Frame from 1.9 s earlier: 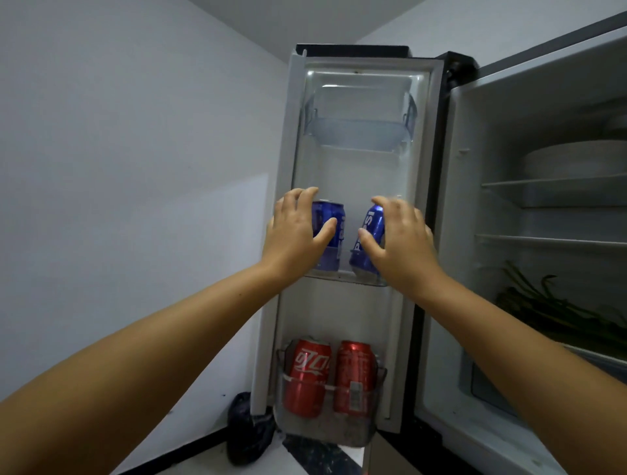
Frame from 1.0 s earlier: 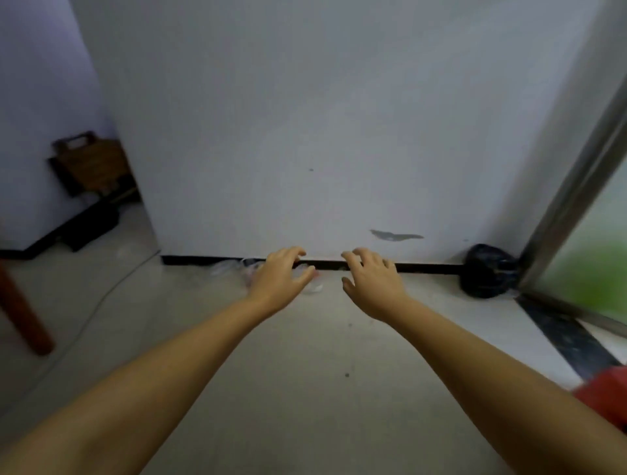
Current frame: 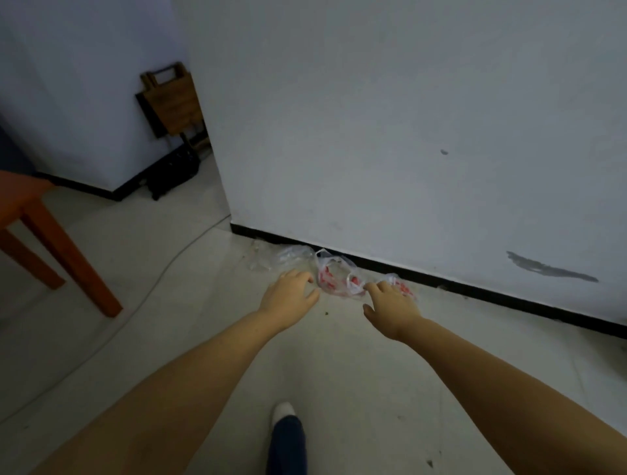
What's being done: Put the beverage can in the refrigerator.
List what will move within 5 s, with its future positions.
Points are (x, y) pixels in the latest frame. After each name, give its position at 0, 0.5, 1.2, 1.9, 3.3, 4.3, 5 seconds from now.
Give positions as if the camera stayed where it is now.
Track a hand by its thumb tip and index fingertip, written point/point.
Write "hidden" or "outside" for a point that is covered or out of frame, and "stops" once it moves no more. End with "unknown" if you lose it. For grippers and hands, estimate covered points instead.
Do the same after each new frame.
red Coca-Cola can: hidden hidden hidden (328, 280) (330, 258) (348, 163) (426, 203)
red Coca-Cola can: (355, 281) (355, 281) (355, 281) (354, 281) (345, 267) (369, 167) (422, 228)
left hand: (316, 288)/(310, 280) (327, 193)/(324, 191) (326, 242)/(325, 244) (328, 274)/(330, 277) (334, 261)/(333, 254) (355, 162)/(354, 156) (434, 203)/(451, 201)
right hand: (363, 304)/(365, 286) (363, 208)/(368, 202) (351, 242)/(353, 242) (353, 286)/(358, 278) (340, 273)/(348, 265) (363, 167)/(374, 171) (418, 223)/(450, 235)

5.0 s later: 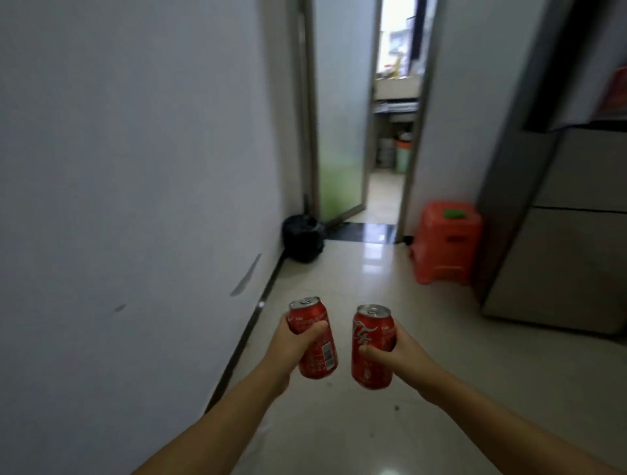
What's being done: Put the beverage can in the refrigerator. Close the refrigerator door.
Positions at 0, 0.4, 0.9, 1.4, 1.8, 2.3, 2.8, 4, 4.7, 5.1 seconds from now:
red Coca-Cola can: (312, 338) (620, 334) outside outside outside outside outside outside hidden hidden
red Coca-Cola can: (373, 347) outside outside outside outside outside outside outside hidden hidden
left hand: (326, 327)/(314, 312) outside/(616, 299) outside outside outside outside outside outside outside outside
right hand: (359, 352)/(366, 322) outside outside outside outside outside outside outside outside outside

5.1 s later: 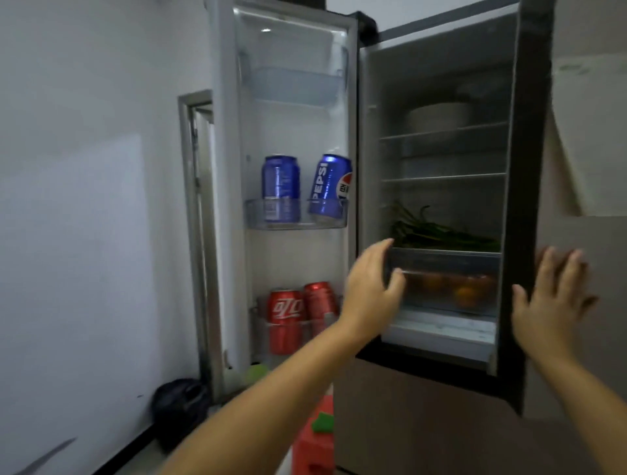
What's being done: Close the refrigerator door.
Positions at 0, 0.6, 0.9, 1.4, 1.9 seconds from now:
refrigerator door with three shelves: (289, 191) (298, 189) (322, 206) (416, 183) (433, 192)
refrigerator door with two shelves: (568, 201) outside outside outside outside
left hand: (398, 269)/(390, 241) (333, 335)/(334, 314) (405, 350)/(404, 321) (441, 279)/(391, 231) (468, 281)/(439, 244)
right hand: (515, 287)/(549, 253) (514, 294)/(548, 251) (513, 297)/(544, 252) (535, 304)/(561, 262) (550, 312)/(578, 269)

